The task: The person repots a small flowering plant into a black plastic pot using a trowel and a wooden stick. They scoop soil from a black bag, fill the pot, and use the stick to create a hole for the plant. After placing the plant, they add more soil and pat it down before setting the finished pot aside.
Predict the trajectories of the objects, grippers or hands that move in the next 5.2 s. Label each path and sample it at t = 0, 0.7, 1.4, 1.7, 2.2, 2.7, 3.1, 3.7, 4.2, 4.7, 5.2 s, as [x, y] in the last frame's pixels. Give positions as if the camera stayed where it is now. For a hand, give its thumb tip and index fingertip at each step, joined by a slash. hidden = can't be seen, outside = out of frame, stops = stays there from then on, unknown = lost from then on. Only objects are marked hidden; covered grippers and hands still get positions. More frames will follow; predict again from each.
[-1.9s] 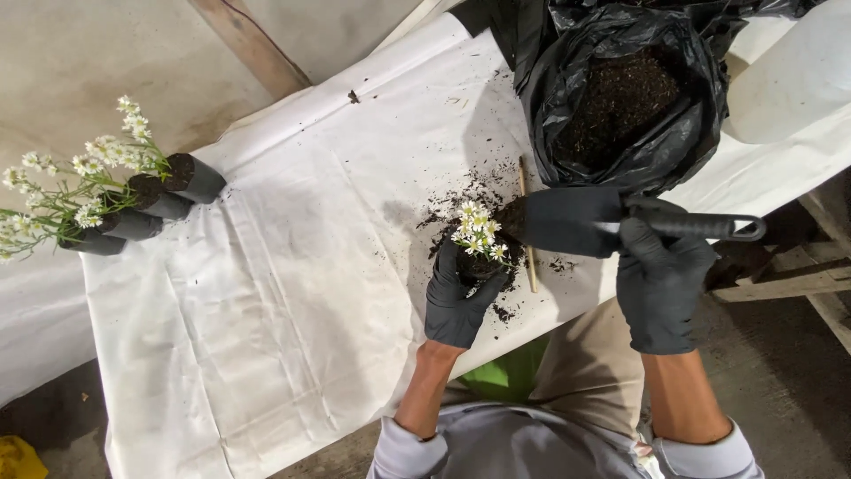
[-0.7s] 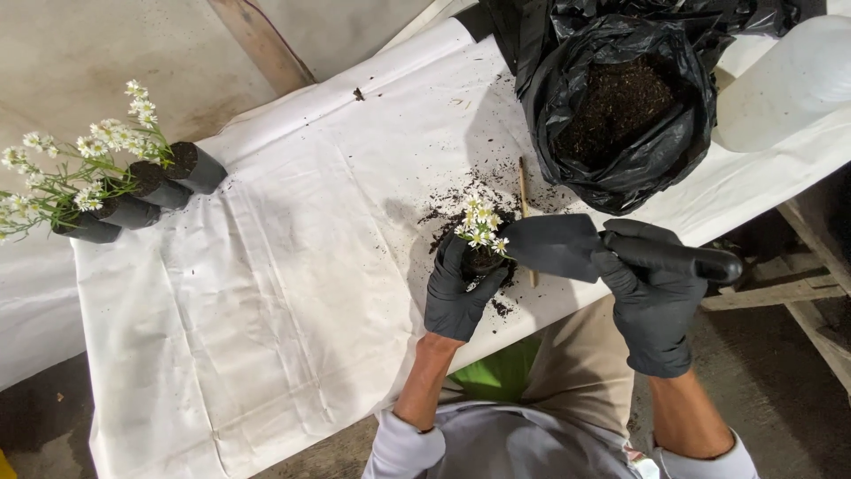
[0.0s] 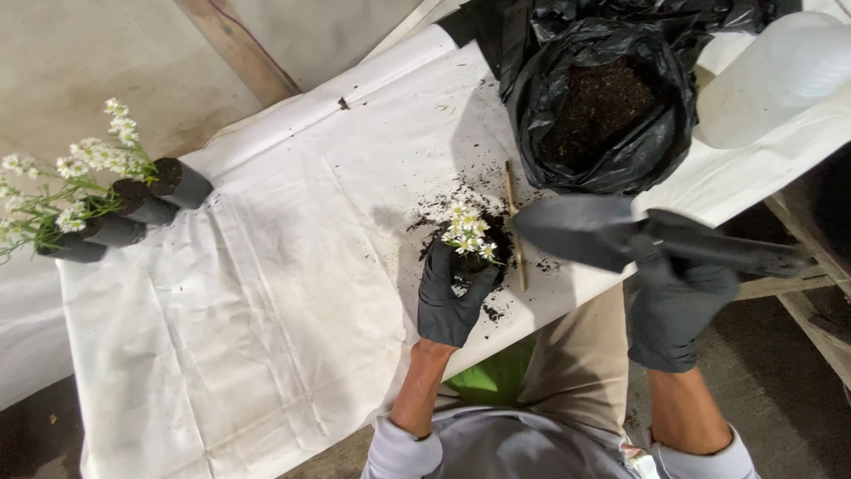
black garden trowel: [633, 238] [704, 135] [712, 124] [714, 187] [602, 266] [589, 258] [597, 248] [571, 237] [601, 247] [601, 254] [590, 259]
left hand: [490, 271]/[453, 231] [489, 277]/[445, 235] [487, 278]/[448, 233] [493, 279]/[445, 228] [480, 283]/[440, 234] [470, 273]/[439, 233] [465, 269]/[430, 231] [489, 269]/[439, 219] [468, 269]/[426, 228] [469, 261]/[434, 225] [464, 257]/[435, 230]
right hand: [634, 233]/[658, 219] [701, 127]/[716, 115] [716, 116]/[716, 121] [722, 179]/[728, 188] [602, 261]/[614, 247] [585, 255]/[599, 247] [592, 245]/[609, 227] [569, 252]/[577, 234] [595, 242]/[603, 241] [596, 252]/[606, 237] [592, 257]/[595, 246]

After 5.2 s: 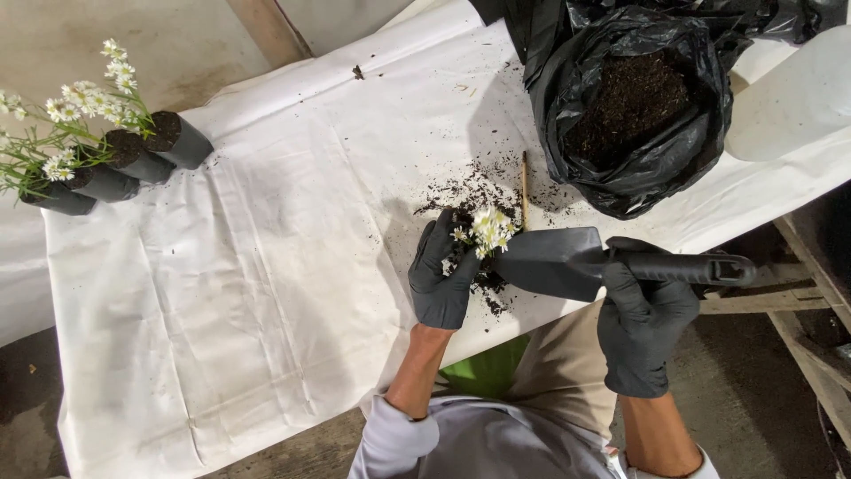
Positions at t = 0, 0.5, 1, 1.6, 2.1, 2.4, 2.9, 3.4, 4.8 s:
black garden trowel: [612, 265] [768, 182] [715, 133] [694, 256] [609, 286] [613, 286] [602, 284] [717, 261] [726, 183]
left hand: [476, 249]/[449, 218] [479, 246]/[450, 215] [483, 240]/[453, 215] [472, 260]/[456, 236] [470, 283]/[465, 259] [472, 279]/[468, 256] [475, 259]/[466, 243] [515, 281]/[446, 237] [507, 250]/[472, 206]
right hand: [614, 262]/[618, 251] [769, 179]/[790, 159] [708, 127]/[720, 125] [703, 256]/[714, 232] [607, 287]/[616, 279] [609, 285]/[622, 288] [588, 284]/[612, 267] [723, 272]/[734, 245] [735, 185]/[745, 171]

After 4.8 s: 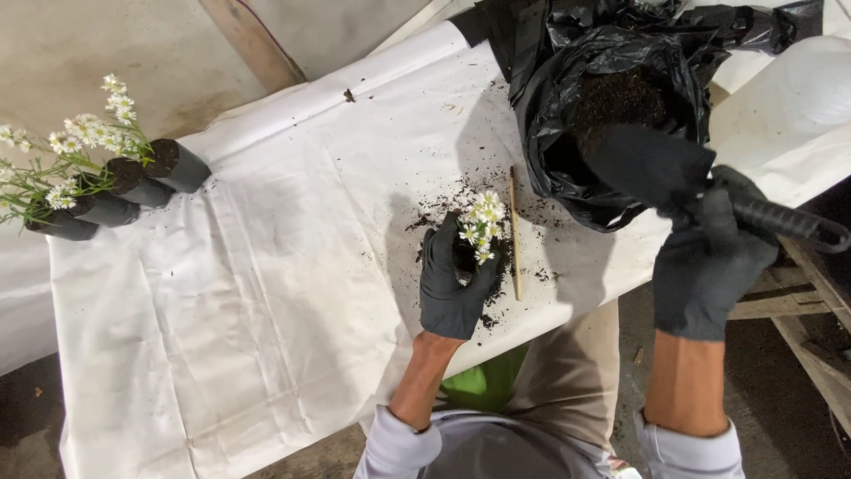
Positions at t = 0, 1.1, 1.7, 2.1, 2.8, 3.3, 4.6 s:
black garden trowel: [698, 190] [583, 268] [590, 256] [596, 276] [587, 250] [610, 272] [607, 159]
left hand: [492, 261]/[456, 219] [477, 256]/[464, 214] [471, 265]/[448, 218] [461, 278]/[437, 242] [452, 265]/[446, 236] [483, 279]/[436, 233] [486, 283]/[448, 232]
right hand: [707, 192]/[716, 178] [575, 280]/[590, 262] [565, 262]/[588, 251] [593, 285]/[603, 278] [578, 259]/[592, 238] [605, 281]/[619, 260] [649, 214]/[602, 147]

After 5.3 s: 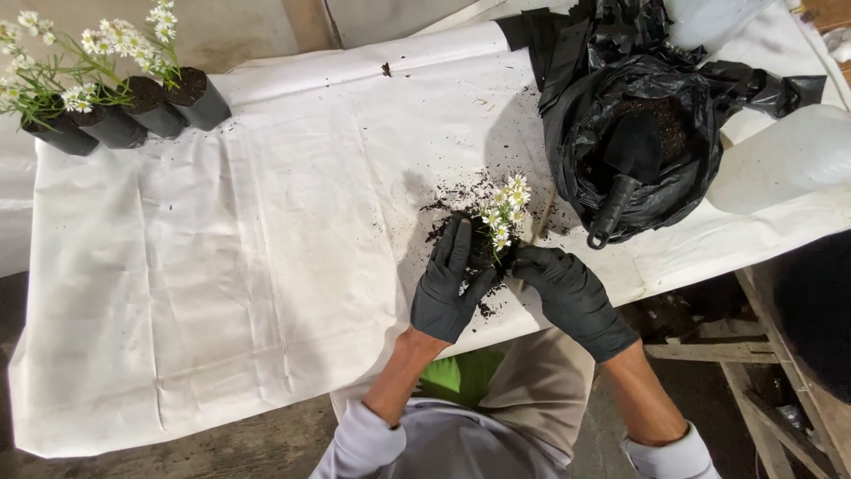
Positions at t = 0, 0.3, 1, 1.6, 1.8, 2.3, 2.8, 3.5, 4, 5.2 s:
thin wooden stick: [536, 237] [549, 252] [534, 232] stops
left hand: [494, 268]/[468, 222] [491, 272]/[455, 216] [478, 269]/[455, 215] [484, 260]/[451, 214] [477, 266]/[457, 216] [474, 266]/[451, 216] [467, 263]/[453, 211] [488, 279]/[457, 221] [495, 272]/[462, 217] [504, 258]/[465, 215]
right hand: [520, 268]/[509, 255] [548, 289]/[545, 273] [507, 270]/[521, 244] [468, 256]/[502, 242] [470, 277]/[497, 253] [476, 267]/[504, 245] [494, 251]/[513, 245] [471, 275]/[514, 241] [493, 270]/[508, 233] [474, 268]/[497, 236]

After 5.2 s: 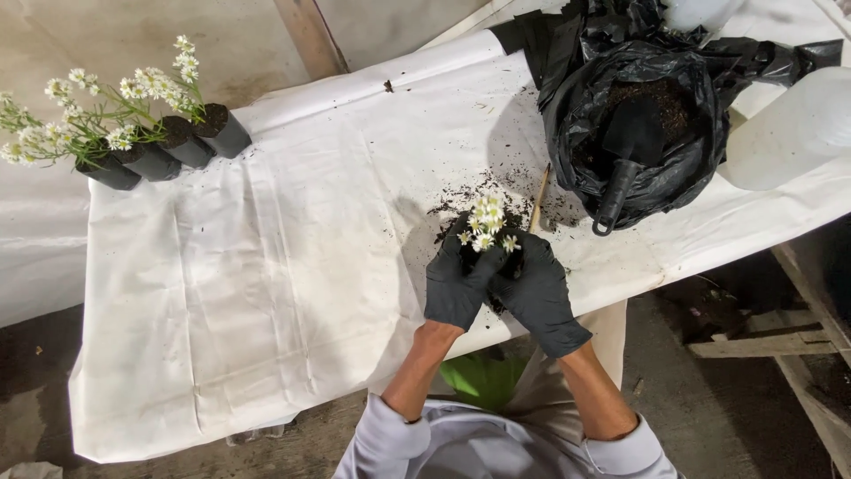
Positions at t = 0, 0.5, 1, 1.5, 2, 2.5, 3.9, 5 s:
black pot with white flowering plant: [489, 246] [486, 241] [495, 249] [499, 248] [500, 242] [501, 248] [493, 253] [478, 233]
left hand: [507, 250]/[466, 212] [501, 238]/[467, 220] [496, 264]/[463, 222] [512, 275]/[470, 213] [485, 261]/[472, 219] [486, 275]/[473, 239] [481, 285]/[472, 223] [461, 264]/[445, 214]
right hand: [480, 262]/[501, 230] [479, 269]/[505, 235] [485, 271]/[517, 252] [528, 251]/[519, 226] [503, 267]/[525, 241] [500, 274]/[522, 244] [494, 280]/[521, 246] [460, 264]/[494, 247]

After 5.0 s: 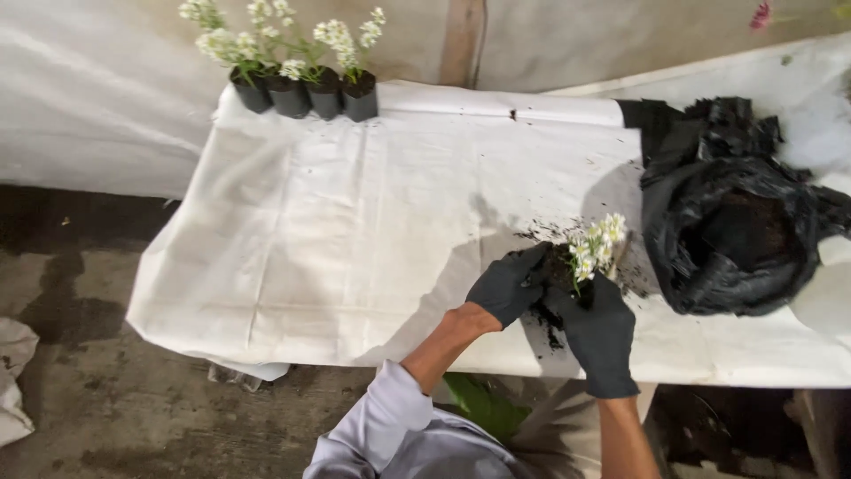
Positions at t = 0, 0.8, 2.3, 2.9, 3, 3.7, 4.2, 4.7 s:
black pot with white flowering plant: [572, 267] [419, 91] [396, 80] [395, 81] [395, 85] [383, 86] [429, 90] [429, 90]
thin wooden stick: [612, 272] [612, 272] [612, 272] [612, 272] [612, 272] [600, 278] [592, 282] [600, 275]
left hand: [546, 289]/[547, 240] [409, 127]/[395, 93] [394, 113]/[377, 102] [387, 118]/[376, 107] [385, 118]/[375, 107] [384, 119]/[379, 111] [505, 162]/[509, 143] [570, 276]/[570, 220]
right hand: [544, 289]/[576, 286] [413, 111]/[429, 99] [405, 96]/[409, 76] [409, 97]/[413, 73] [410, 98]/[416, 70] [474, 193]/[477, 165] [563, 321]/[580, 317] [582, 300]/[595, 320]

